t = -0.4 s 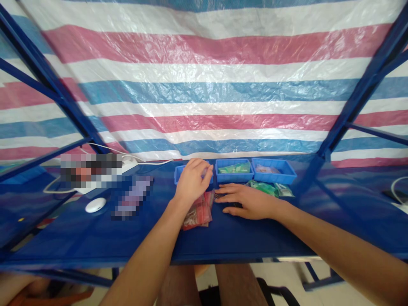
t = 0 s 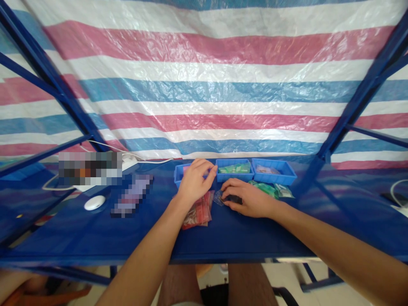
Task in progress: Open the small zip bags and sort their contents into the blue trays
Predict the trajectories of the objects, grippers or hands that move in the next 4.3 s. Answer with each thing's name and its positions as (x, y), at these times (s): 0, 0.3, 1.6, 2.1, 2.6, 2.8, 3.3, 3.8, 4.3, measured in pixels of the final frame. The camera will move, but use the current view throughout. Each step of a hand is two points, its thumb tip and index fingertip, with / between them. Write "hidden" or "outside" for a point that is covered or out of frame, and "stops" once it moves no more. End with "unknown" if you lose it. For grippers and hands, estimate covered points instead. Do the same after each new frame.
small clear zip bag: (219, 197) (218, 198) (230, 179) (230, 178) (229, 178) (229, 172) (230, 172) (230, 174) (233, 173)
left hand: (217, 169)/(217, 174) (222, 173)/(222, 178) (231, 181)/(230, 169) (230, 182)/(228, 170) (231, 181)/(227, 170) (228, 175)/(226, 167) (228, 176)/(232, 167) (230, 178)/(228, 166) (234, 179)/(232, 172)
right hand: (227, 205)/(222, 202) (226, 208)/(220, 207) (233, 180)/(235, 174) (233, 181)/(234, 174) (232, 181)/(233, 175) (235, 175)/(238, 171) (234, 177)/(233, 172) (234, 179)/(233, 173) (236, 175)/(237, 169)

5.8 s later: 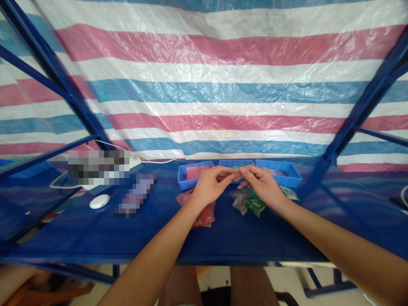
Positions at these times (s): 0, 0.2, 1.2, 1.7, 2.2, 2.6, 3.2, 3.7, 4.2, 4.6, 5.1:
small clear zip bag: (237, 175) (235, 174) (234, 172) (236, 170) (235, 172) (233, 172) (267, 170) stops
pile of green and clear zip bags: (254, 202) (254, 202) (254, 202) (254, 202) (254, 202) (254, 202) (254, 202) (256, 197) (245, 199) (230, 198) (227, 202)
left hand: (236, 178)/(236, 174) (233, 174)/(232, 170) (233, 175)/(232, 171) (233, 173)/(232, 169) (232, 174)/(231, 169) (231, 172)/(228, 164) (231, 178)/(234, 179) (232, 178)/(234, 180) (232, 179)/(235, 180) (231, 178)/(233, 179) (230, 178)/(232, 179)
right hand: (242, 170)/(236, 175) (241, 172)/(242, 165) (246, 167)/(241, 168) (241, 173)/(243, 169) (240, 175)/(239, 171) (240, 175)/(236, 173) (274, 163)/(272, 161) (277, 214)/(272, 190) (255, 220)/(251, 193) (233, 214)/(225, 197) (236, 211)/(228, 199)

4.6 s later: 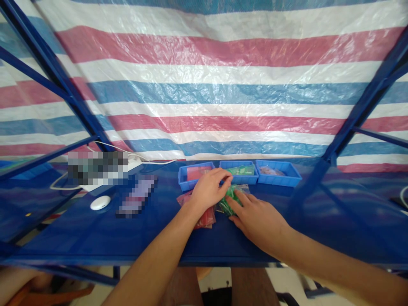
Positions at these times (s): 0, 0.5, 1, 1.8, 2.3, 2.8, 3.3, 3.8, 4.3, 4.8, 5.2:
small green zip bag: hidden hidden (233, 181) (237, 171) (235, 174) (235, 177) (237, 175) (231, 176) (235, 174) stops
left hand: (232, 179)/(234, 180) (231, 179)/(233, 181) (238, 188)/(240, 177) (235, 177)/(234, 165) (234, 176)/(232, 173) (240, 186)/(230, 172) (235, 178)/(231, 169) (236, 178)/(235, 172) (237, 181)/(234, 169) (240, 185)/(238, 174) (233, 176)/(233, 170)
right hand: (234, 215)/(226, 199) (236, 212)/(229, 200) (239, 181)/(235, 179) (244, 171)/(247, 169) (239, 181)/(238, 172) (238, 182)/(236, 177) (240, 179)/(239, 175) (237, 189)/(233, 175) (239, 180)/(236, 172) (239, 179)/(239, 173) (241, 176)/(241, 166)

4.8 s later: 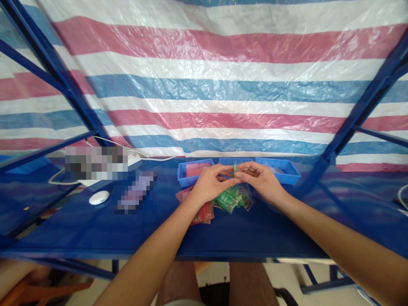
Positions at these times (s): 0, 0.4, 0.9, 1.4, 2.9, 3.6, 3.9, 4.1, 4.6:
left hand: (239, 181)/(237, 170) (232, 173)/(232, 166) (234, 172)/(232, 168) (236, 177)/(235, 168) (227, 167)/(221, 155) (223, 164)/(219, 154) (221, 164)/(219, 155) (222, 164)/(219, 155) (224, 166)/(223, 158)
right hand: (238, 175)/(238, 170) (240, 172)/(241, 163) (243, 170)/(246, 166) (243, 169)/(237, 167) (247, 165)/(239, 165) (242, 170)/(238, 162) (242, 171)/(239, 166) (235, 206)/(227, 189) (236, 193)/(230, 187)

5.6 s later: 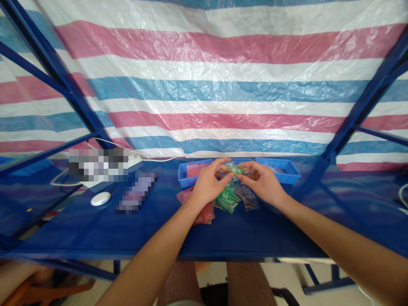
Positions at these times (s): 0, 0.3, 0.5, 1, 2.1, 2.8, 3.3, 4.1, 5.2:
left hand: (235, 174)/(233, 162) (235, 176)/(234, 164) (235, 179)/(233, 165) (234, 175)/(235, 167) (237, 176)/(235, 175) (236, 175)/(231, 171) (234, 175)/(235, 166) (242, 182)/(241, 171) (233, 172)/(231, 167)
right hand: (238, 177)/(238, 168) (238, 178)/(237, 171) (237, 178)/(238, 174) (241, 172)/(245, 171) (239, 176)/(236, 171) (241, 172)/(244, 169) (242, 170)/(240, 169) stops

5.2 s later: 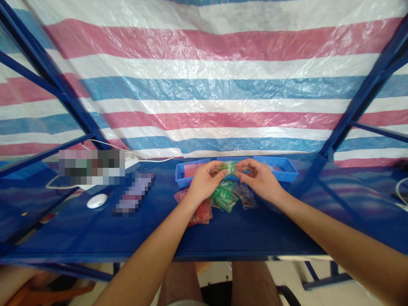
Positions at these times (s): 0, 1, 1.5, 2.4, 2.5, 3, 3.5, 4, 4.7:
small green zip bag: hidden (228, 187) (233, 173) (232, 170) (233, 169) (233, 169) (231, 169) (233, 169) (229, 166)
left hand: (230, 172)/(228, 167) (234, 191)/(238, 184) (231, 178)/(236, 174) (234, 178)/(230, 167) (234, 179)/(230, 167) (235, 177)/(230, 167) (232, 173)/(228, 163) (235, 178)/(231, 165) (232, 172)/(232, 174)
right hand: (236, 175)/(237, 169) (236, 178)/(232, 172) (236, 182)/(231, 166) (236, 177)/(237, 168) (235, 177)/(237, 168) (236, 176)/(237, 168) (237, 176)/(236, 165) (235, 178)/(237, 171) (244, 164)/(237, 167)

